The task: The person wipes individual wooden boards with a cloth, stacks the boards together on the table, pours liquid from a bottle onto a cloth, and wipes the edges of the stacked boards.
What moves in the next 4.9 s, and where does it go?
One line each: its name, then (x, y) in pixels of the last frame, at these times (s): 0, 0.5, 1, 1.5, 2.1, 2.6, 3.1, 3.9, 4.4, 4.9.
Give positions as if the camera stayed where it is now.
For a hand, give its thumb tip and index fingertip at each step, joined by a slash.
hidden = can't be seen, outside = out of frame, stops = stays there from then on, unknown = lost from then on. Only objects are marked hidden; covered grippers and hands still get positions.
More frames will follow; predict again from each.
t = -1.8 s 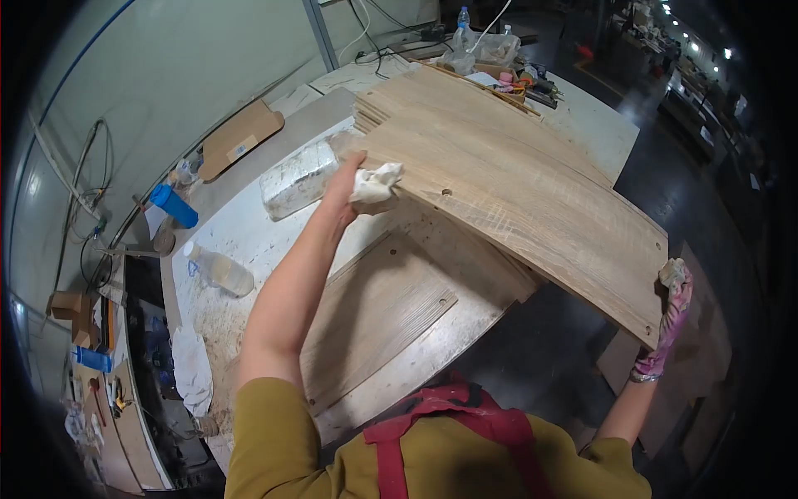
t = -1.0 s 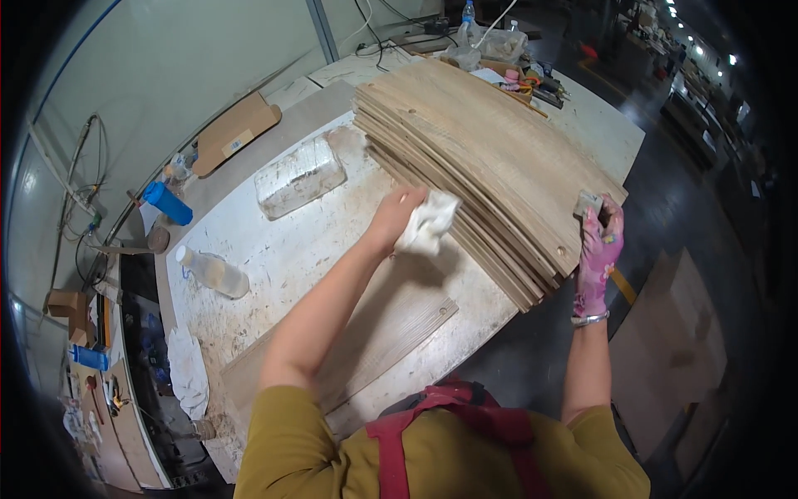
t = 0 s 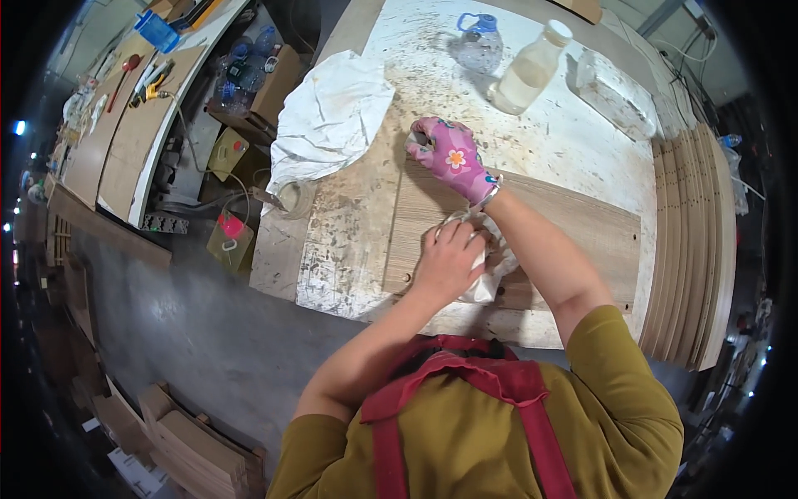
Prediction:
small white wiping cloth: (484, 262) (482, 265) (478, 253) (466, 252) (479, 236) (490, 219) (414, 201) (432, 211) (429, 211) (482, 216)
small grey sanding block: (415, 141) (419, 150) (532, 173) (612, 207) hidden hidden (512, 277) (436, 294) (491, 305) (515, 308)
left hand: (479, 264)/(482, 237) (482, 267)/(487, 238) (470, 261)/(476, 237) (456, 254)/(466, 232) (466, 247)/(468, 221) (484, 225)/(482, 207) (420, 192)/(408, 172) (429, 208)/(425, 189) (430, 208)/(427, 188) (477, 212)/(477, 194)
right hand: (410, 148)/(416, 132) (420, 152)/(426, 142) (534, 178)/(541, 168) (615, 206)/(615, 205) (623, 225)/(614, 212) (594, 214)/(596, 202) (517, 284)/(522, 267) (430, 304)/(425, 288) (484, 314)/(492, 295) (506, 314)/(518, 302)

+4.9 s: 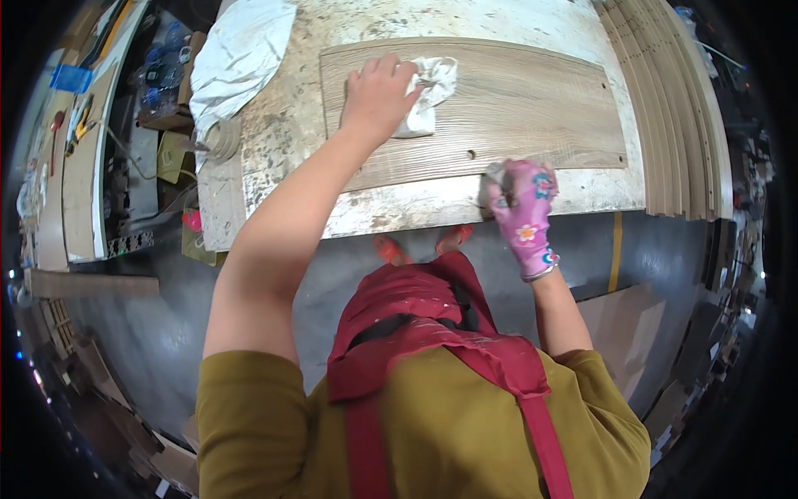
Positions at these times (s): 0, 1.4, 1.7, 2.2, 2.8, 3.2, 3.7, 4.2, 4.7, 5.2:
small white wiping cloth: (425, 92) (392, 99) (387, 104) (509, 166) (306, 125) (510, 73) (540, 56) (400, 63) (422, 127) (388, 99)
small grey sanding block: (495, 176) (611, 168) (640, 151) (618, 133) (621, 139) (619, 140) (633, 182) (597, 171) (634, 158) (627, 127)
left hand: (418, 90)/(411, 72) (385, 91)/(381, 75) (376, 92)/(371, 75) (500, 186)/(512, 155) (296, 124)/(282, 110) (511, 71)/(513, 48) (552, 31)/(541, 32) (398, 50)/(394, 36) (427, 112)/(419, 93) (382, 76)/(381, 72)
right hand: (487, 187)/(497, 169) (611, 169)/(622, 166) (648, 153)/(644, 149) (626, 136)/(620, 128) (626, 141)/(622, 133) (624, 139)/(622, 136) (633, 181)/(636, 178) (594, 172)/(605, 165) (640, 159)/(636, 155) (634, 129)/(628, 123)

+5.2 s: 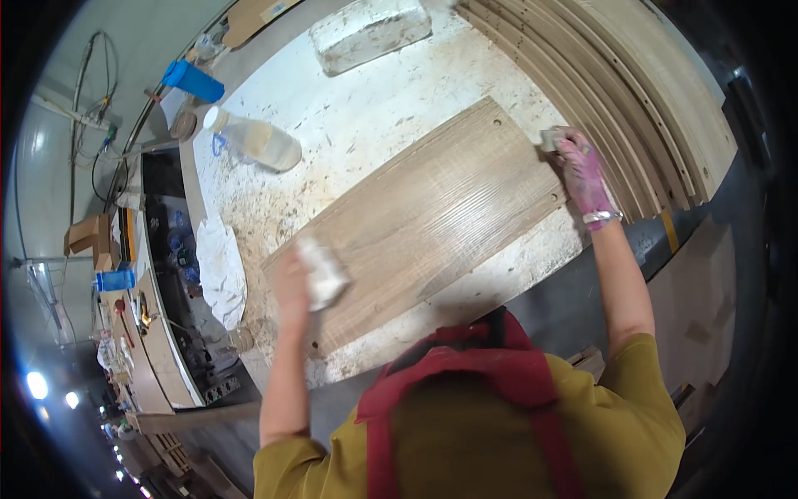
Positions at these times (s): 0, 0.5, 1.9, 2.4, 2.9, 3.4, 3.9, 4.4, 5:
wooden board with drilled holes: (418, 225) (411, 228) (416, 243) stops
small white wiping cloth: (320, 272) (275, 287) (371, 303) (343, 311) (347, 313) (359, 298) (390, 273) (349, 275) (324, 286)
small grey sanding block: (551, 138) (504, 92) (320, 207) (269, 264) (267, 274) (391, 172) (489, 110) (447, 271) (347, 366)
left hand: (304, 262)/(307, 251) (262, 278)/(270, 270) (375, 298)/(365, 286) (345, 307)/(334, 301) (342, 307)/(334, 302) (352, 289)/(346, 283) (389, 266)/(383, 256) (343, 261)/(337, 252) (316, 274)/(310, 266)
right hand: (559, 137)/(553, 130) (513, 87)/(504, 83) (320, 216)/(318, 195) (269, 275)/(271, 260) (267, 278)/(269, 265) (393, 175)/(397, 165) (489, 109)/(493, 108) (446, 280)/(448, 254) (356, 371)/(347, 369)

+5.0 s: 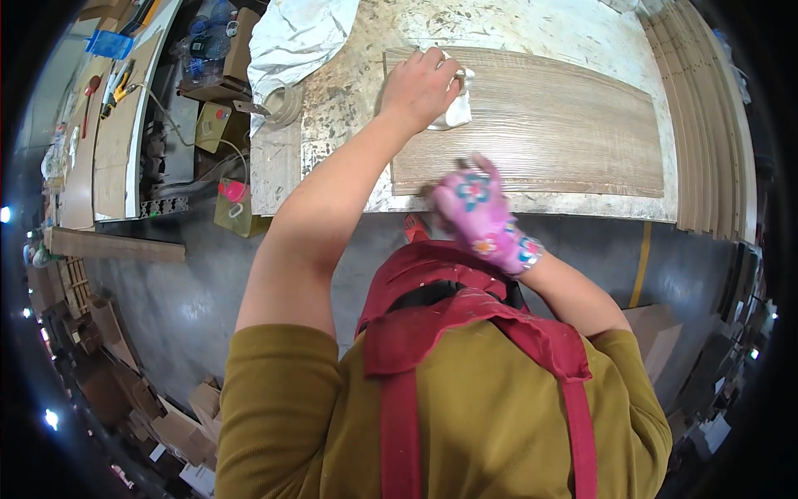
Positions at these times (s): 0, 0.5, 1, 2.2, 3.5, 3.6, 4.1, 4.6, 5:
small white wiping cloth: (453, 100) (456, 99) (454, 101) (612, 137) (441, 174) (410, 185) (406, 172) (388, 125) (409, 119)
small grey sanding block: (436, 200) (509, 199) (563, 195) (664, 208) (654, 156) (645, 133) (361, 9) (333, 23) (333, 23)
left hand: (455, 82)/(454, 70) (447, 82)/(448, 71) (425, 81)/(428, 67) (569, 118)/(576, 106) (404, 181)/(389, 157) (371, 185)/(358, 173) (389, 168)/(378, 158) (363, 123)/(357, 116) (375, 98)/(369, 88)
right hand: (442, 212)/(436, 203) (506, 202)/(519, 193) (562, 200)/(573, 184) (660, 205)/(666, 205) (655, 156)/(650, 146) (647, 132)/(641, 120) (366, 16)/outside (549, 28)/(554, 9) (634, 135)/(650, 131)

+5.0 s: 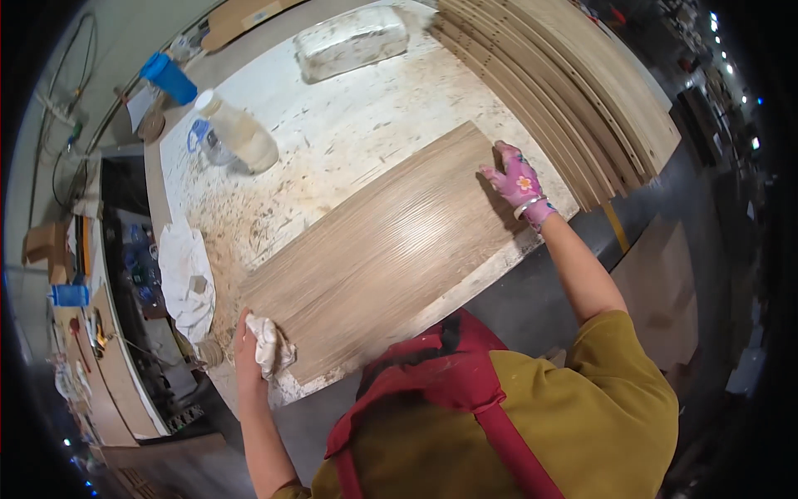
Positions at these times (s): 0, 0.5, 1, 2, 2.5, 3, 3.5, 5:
wooden board with drilled holes: (387, 249) (421, 259) (438, 259) (477, 239) (470, 240) (467, 218) (568, 204) (588, 52)
small white wiping cloth: (269, 344) (292, 325) (230, 198) (237, 193) stops
left hand: (253, 324)/(250, 309) (274, 309)/(280, 299) (214, 184)/(205, 184) (355, 340)/(366, 317) (307, 226)/(316, 205) (342, 165)/(338, 143) (462, 65)/(454, 37) (605, 78)/(604, 68)
right hand: (482, 168)/(500, 142) (546, 203)/(550, 181) (566, 233)/(579, 218) (624, 241)/(616, 220) (645, 256)/(613, 265) (587, 273)/(583, 263) (664, 304)/(663, 299) (667, 158)/(658, 154)

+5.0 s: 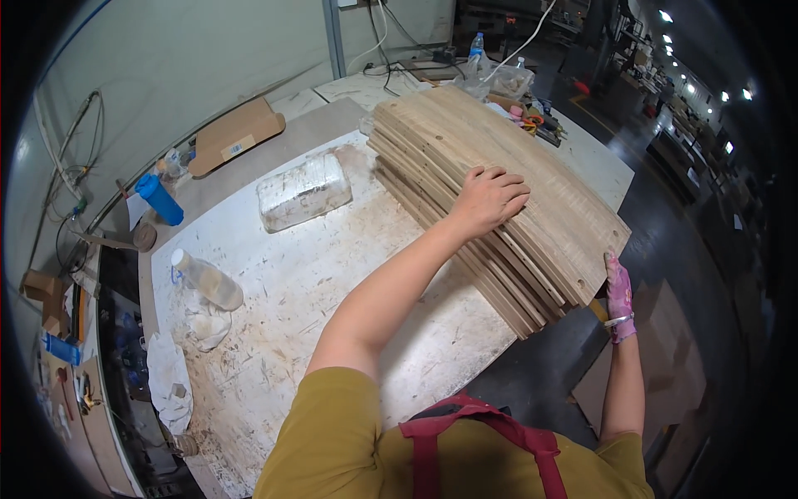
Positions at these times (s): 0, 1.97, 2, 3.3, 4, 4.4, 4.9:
wooden board with drilled holes: (517, 168) (506, 166) (506, 166) (531, 159) (495, 196) (496, 227) (495, 262)
stack of wooden boards: (486, 206) (486, 206) (486, 206) (504, 189) (490, 223) (494, 240) (493, 271)
left hand: (523, 204)/(524, 191) (425, 171)/(408, 177) (426, 173)/(408, 179) (371, 119)/(381, 139) (351, 213)/(366, 221) (385, 167)/(393, 186) (399, 212)/(408, 231)
right hand: (609, 256)/(604, 251) (510, 124)/(502, 134) (511, 124)/(503, 133) (668, 285)/(648, 276) (664, 232)/(643, 224) (641, 212)/(623, 209) (652, 230)/(636, 227)

